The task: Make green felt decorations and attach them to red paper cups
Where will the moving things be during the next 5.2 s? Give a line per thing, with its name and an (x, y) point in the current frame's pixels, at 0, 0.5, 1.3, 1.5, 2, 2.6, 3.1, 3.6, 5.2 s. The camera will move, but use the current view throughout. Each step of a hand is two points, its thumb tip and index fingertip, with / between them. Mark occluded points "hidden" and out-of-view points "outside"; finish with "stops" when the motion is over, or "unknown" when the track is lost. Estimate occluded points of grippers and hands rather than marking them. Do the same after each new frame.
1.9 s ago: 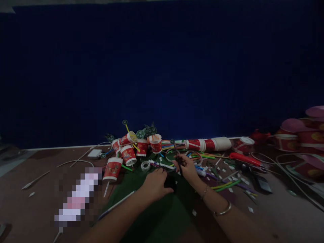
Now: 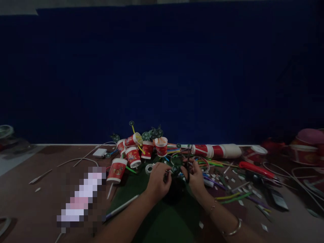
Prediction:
black scissors: (188, 167) (183, 172) (177, 177) (176, 177) (176, 177) (175, 177) (174, 174) stops
green felt circle with drawn face: (175, 164) (161, 160) (160, 160) (157, 157) (156, 157) (162, 162) (167, 165) stops
left hand: (170, 173)/(172, 171) (159, 161)/(159, 165) (158, 161)/(157, 166) (154, 159)/(154, 164) (154, 160)/(153, 163) (161, 163)/(160, 168) (165, 165)/(164, 169) (165, 165)/(164, 169) (170, 166)/(169, 171)
right hand: (180, 168)/(184, 162) (175, 172)/(177, 170) (170, 180)/(171, 179) (170, 181)/(171, 181) (171, 182)/(171, 182) (169, 181)/(171, 181) (170, 179)/(172, 181) stops

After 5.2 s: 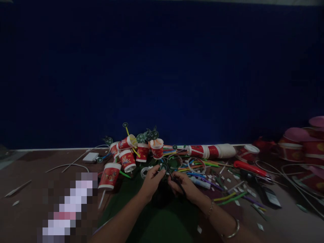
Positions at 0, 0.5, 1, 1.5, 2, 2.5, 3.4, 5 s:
left hand: (166, 169)/(166, 174) (164, 168)/(161, 176) (164, 168)/(160, 176) (163, 167)/(158, 176) (162, 167)/(157, 175) (162, 167)/(158, 174) (163, 173)/(160, 179) (166, 169)/(162, 173)

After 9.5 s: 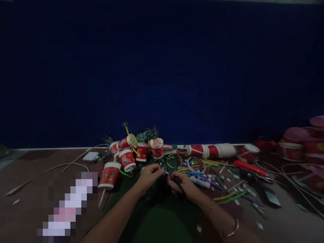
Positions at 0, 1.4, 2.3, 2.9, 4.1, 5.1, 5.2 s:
black scissors: (171, 176) (171, 177) (171, 177) (170, 177) (178, 177) stops
green felt circle with drawn face: (162, 167) (162, 166) (161, 166) (161, 166) (154, 184) hidden hidden
left hand: (165, 169)/(161, 176) (163, 168)/(160, 175) (162, 167)/(161, 173) (163, 167)/(162, 173) (151, 181)/(151, 184) (158, 205)/(163, 192) (161, 200)/(165, 185)
right hand: (166, 182)/(171, 184) (167, 183)/(171, 185) (166, 184)/(170, 185) (166, 184)/(169, 185) (170, 174)/(171, 175) (176, 180)/(176, 170) (177, 184)/(178, 172)

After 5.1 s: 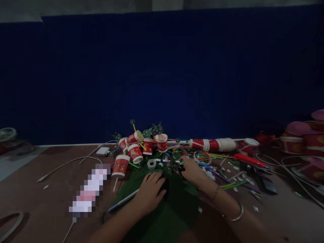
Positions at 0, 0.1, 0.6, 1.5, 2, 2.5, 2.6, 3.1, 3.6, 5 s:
black scissors: (181, 167) (182, 168) (182, 176) (183, 173) (181, 169) hidden hidden hidden hidden (178, 169)
green felt circle with drawn face: hidden hidden hidden (162, 176) (162, 176) (162, 176) (163, 176) (166, 170) (165, 166) (150, 155)
red paper cup with straw limbs: (121, 165) (121, 165) (121, 165) (121, 165) (120, 163) (127, 159) (137, 159) (146, 163) (145, 164) (145, 166)
left hand: (164, 191)/(168, 180) (166, 186)/(169, 174) (167, 191)/(166, 174) (138, 191)/(144, 179) (131, 168)/(129, 157) (133, 163)/(124, 146) (140, 163)/(132, 146) (156, 167)/(148, 152) (158, 170)/(158, 162) (156, 161)/(158, 170)
right hand: (180, 171)/(179, 162) (181, 174)/(181, 164) (183, 187)/(181, 174) (187, 179)/(182, 171) (180, 172)/(180, 169) (175, 169)/(174, 169) (171, 174)/(170, 170) (169, 171)/(169, 168) (167, 162)/(168, 165) (178, 179)/(176, 176)

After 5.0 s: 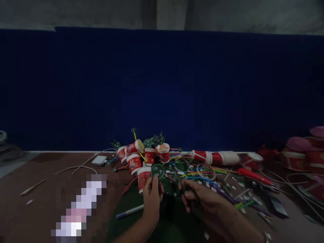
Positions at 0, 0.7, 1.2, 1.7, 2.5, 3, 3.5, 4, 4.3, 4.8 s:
black scissors: (182, 185) (172, 185) stops
green felt circle with drawn face: (157, 171) (164, 170) (167, 171) stops
left hand: (159, 175)/(160, 185) (164, 180)/(164, 190) (168, 181)/(166, 193) (168, 181)/(166, 193) (168, 181)/(165, 191) (169, 181)/(168, 193) (168, 180)/(164, 191) (170, 181)/(168, 188) (171, 181)/(169, 191) (172, 181)/(169, 191)
right hand: (184, 197)/(180, 193) (168, 196)/(166, 191) (170, 194)/(167, 186) (169, 195)/(170, 190) (170, 194)/(171, 190) (169, 193)/(172, 191) (170, 191)/(174, 190) (169, 191)/(173, 191) (169, 194)/(172, 192) (170, 193)/(172, 191)

